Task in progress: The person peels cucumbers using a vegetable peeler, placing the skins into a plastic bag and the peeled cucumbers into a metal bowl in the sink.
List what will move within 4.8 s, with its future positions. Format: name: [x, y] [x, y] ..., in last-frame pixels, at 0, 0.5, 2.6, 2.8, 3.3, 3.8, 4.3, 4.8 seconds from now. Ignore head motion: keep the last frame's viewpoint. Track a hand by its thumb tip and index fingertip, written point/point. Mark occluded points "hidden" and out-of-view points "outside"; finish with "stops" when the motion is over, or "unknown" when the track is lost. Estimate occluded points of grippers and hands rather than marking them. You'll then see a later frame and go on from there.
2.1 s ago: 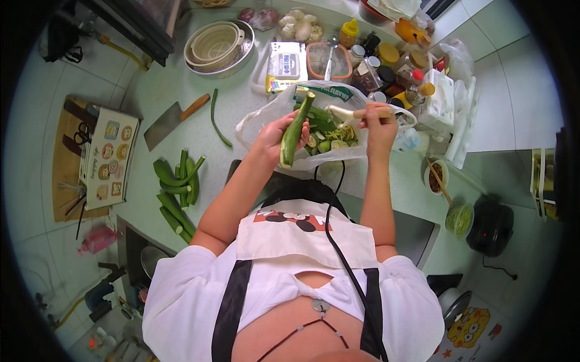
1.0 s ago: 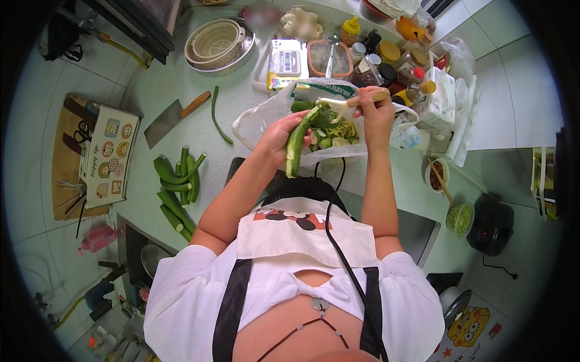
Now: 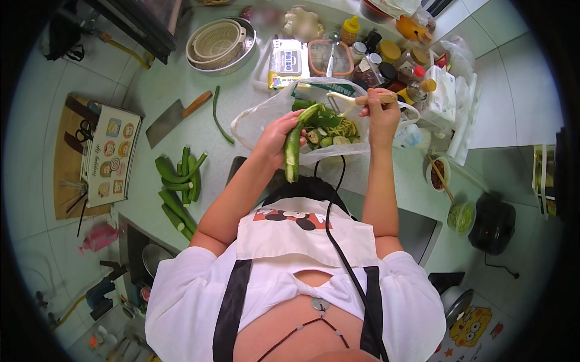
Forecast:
vegetable peeler with wooden handle: [359, 100] [358, 104] [355, 110] [349, 110] [343, 110] [349, 106] [359, 112] [344, 116]
curved tapered cucumber piece: [295, 140] [295, 134] [298, 149] [298, 151] [310, 141] [301, 141] [300, 140] [302, 136]
left hand: [296, 118]/[305, 111] [300, 114]/[309, 107] [312, 129]/[322, 127] [316, 131]/[325, 128] [315, 133]/[315, 142] [310, 128]/[316, 134] stops
right hand: [372, 91]/[371, 92] [374, 92]/[371, 93] [370, 90]/[366, 94] [363, 92]/[362, 95] [357, 89]/[355, 94] [362, 87]/[359, 93] [372, 92]/[369, 97] [330, 119]/[329, 112]

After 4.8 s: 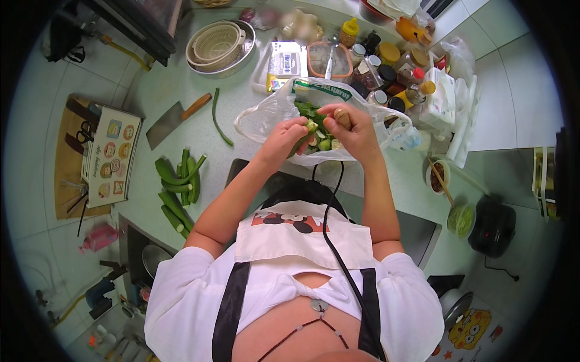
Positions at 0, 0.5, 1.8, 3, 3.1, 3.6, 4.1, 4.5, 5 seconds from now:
vegetable peeler with wooden handle: [341, 119] [332, 128] [327, 117] [212, 211] [223, 209] [276, 197] [355, 149] [375, 132] [353, 121]
curved tapered cucumber piece: [301, 138] [311, 134] [300, 123] [166, 264] stops
short straight cucumber piece: [171, 217] [171, 217] [171, 217] [171, 217] [171, 217] [172, 216] [241, 166] [336, 136] [330, 130]
left hand: [306, 129]/[315, 133] [307, 129]/[313, 135] [275, 103]/[286, 106] [165, 240]/[162, 237] [174, 226]/[169, 225] [173, 212]/[174, 210] [231, 173]/[245, 156] [324, 134]/[332, 130] [316, 127]/[325, 127]
right hand: [327, 122]/[326, 115] [317, 134]/[318, 123] [312, 122]/[310, 117] [197, 211]/[196, 205] [207, 207]/[207, 201] [255, 187]/[255, 178] [371, 125]/[366, 127] [393, 109]/[379, 118] [363, 94]/[361, 100]

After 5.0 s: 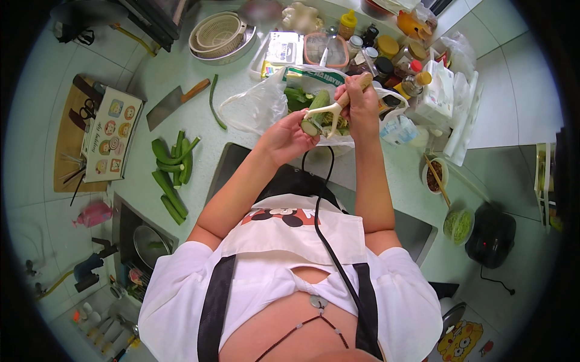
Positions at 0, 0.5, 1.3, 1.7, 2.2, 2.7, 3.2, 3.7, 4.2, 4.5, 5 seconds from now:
vegetable peeler with wooden handle: [340, 104] [333, 105] [347, 89] [334, 102] [342, 104] [324, 100] [332, 97] [334, 81] [331, 94] [336, 91] [347, 87]
short straight cucumber piece: [316, 112] [313, 110] [288, 118] [294, 110] [299, 105] [301, 108] [302, 114] [288, 108] [291, 104] stops
left hand: [304, 109]/[314, 111] [301, 111]/[311, 112] [279, 121]/[291, 121] [284, 109]/[296, 110] [292, 105]/[301, 106] [294, 107]/[304, 108] [296, 114]/[306, 110] [279, 109]/[289, 105] [282, 104]/[294, 101] stops
right hand: [351, 77]/[349, 83] [341, 79]/[342, 85] [348, 77]/[355, 80] [335, 103]/[341, 95] [357, 88]/[356, 88] [335, 72]/[334, 76] [343, 73]/[342, 76] [342, 68]/[347, 70] [332, 98]/[337, 92] [342, 91]/[346, 87] [367, 88]/[367, 83]

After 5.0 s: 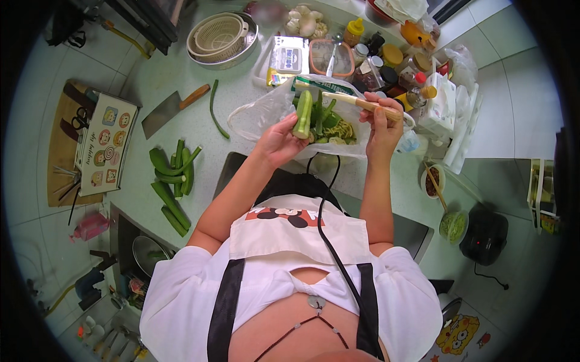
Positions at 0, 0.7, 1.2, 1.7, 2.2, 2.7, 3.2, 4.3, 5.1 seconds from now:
vegetable peeler with wooden handle: [360, 103] [333, 109] [345, 97] [339, 106] [329, 109] [345, 96] [349, 112] [336, 102] [334, 109]
short straight cucumber piece: [304, 115] [310, 121] [305, 123] [305, 119] [310, 118] [306, 128] [304, 119] [302, 129] [307, 128]
left hand: [295, 115]/[304, 109] [302, 118]/[312, 115] [297, 122]/[306, 118] [297, 115]/[306, 112] [302, 113]/[310, 111] [296, 127]/[306, 122] [295, 114]/[305, 115] [297, 126]/[305, 129] [299, 123]/[311, 123]
right hand: [381, 105]/[380, 99] [347, 85]/[342, 92] [361, 78]/[359, 84] [355, 84]/[351, 88] [340, 83]/[338, 87] [358, 80]/[358, 85] [369, 88]/[364, 95] [352, 81]/[352, 87] [349, 86]/[345, 93]

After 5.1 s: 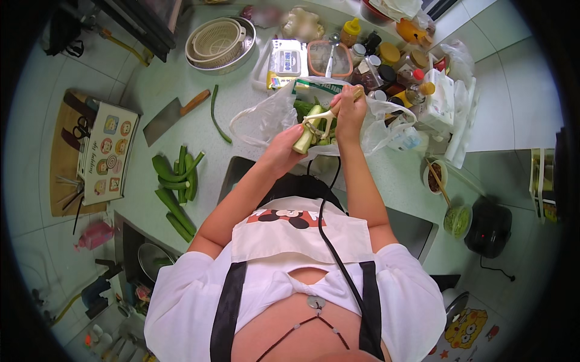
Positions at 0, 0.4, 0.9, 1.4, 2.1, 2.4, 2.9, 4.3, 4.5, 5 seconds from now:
vegetable peeler with wooden handle: [334, 110] [336, 104] [337, 99] [346, 109] [361, 117] [351, 128] [353, 126] [351, 112] [353, 117] [332, 115]
short straight cucumber piece: [309, 129] [297, 138] [297, 136] [300, 136] [299, 132] [311, 121] [296, 108] [299, 120] [303, 119] [310, 122]
left hand: [301, 125]/[312, 125] [290, 134]/[299, 135] [286, 132]/[297, 130] [294, 132]/[300, 131] [292, 125]/[306, 127] [304, 114]/[324, 121] [290, 103]/[311, 104] [290, 114]/[307, 117] [294, 112]/[311, 114] [303, 116]/[316, 121]
right hand: [348, 86]/[344, 93] [348, 83]/[347, 90] [333, 97]/[342, 95] [360, 96]/[358, 101] [376, 101]/[367, 106] [360, 100]/[351, 108] [361, 101]/[358, 105] [363, 96]/[363, 99] [375, 98]/[371, 103] [344, 90]/[344, 97]

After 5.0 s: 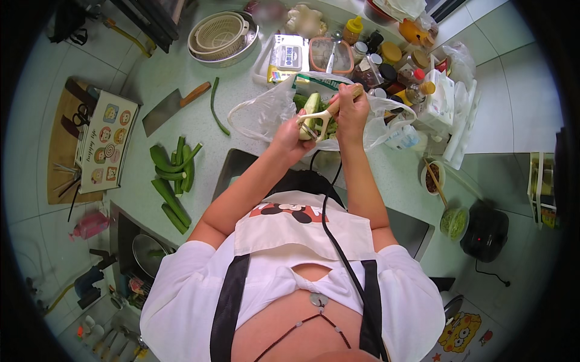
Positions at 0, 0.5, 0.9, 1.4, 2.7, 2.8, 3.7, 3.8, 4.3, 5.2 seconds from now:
vegetable peeler with wooden handle: [331, 110] [333, 103] [344, 97] [352, 105] [346, 99] [347, 97] [360, 99] [358, 99] [336, 110] [348, 101]
short straight cucumber piece: [309, 116] [307, 122] [298, 123] [306, 118] [310, 126] [308, 125] [308, 123] [305, 120] [308, 115] [315, 127]
left hand: [302, 110]/[315, 115] [302, 115]/[309, 121] [291, 115]/[305, 121] [298, 112]/[311, 116] [309, 118]/[317, 120] [306, 119]/[314, 121] [301, 116]/[311, 120] [300, 112]/[311, 119] [302, 104]/[314, 108] [313, 112]/[322, 119]
right hand: [343, 85]/[343, 92] [346, 82]/[344, 89] [353, 82]/[357, 85] [369, 89]/[368, 92] [359, 78]/[356, 84] [360, 77]/[357, 82] [375, 83]/[375, 88] [376, 83]/[375, 89] [351, 85]/[349, 92] [359, 79]/[359, 84]

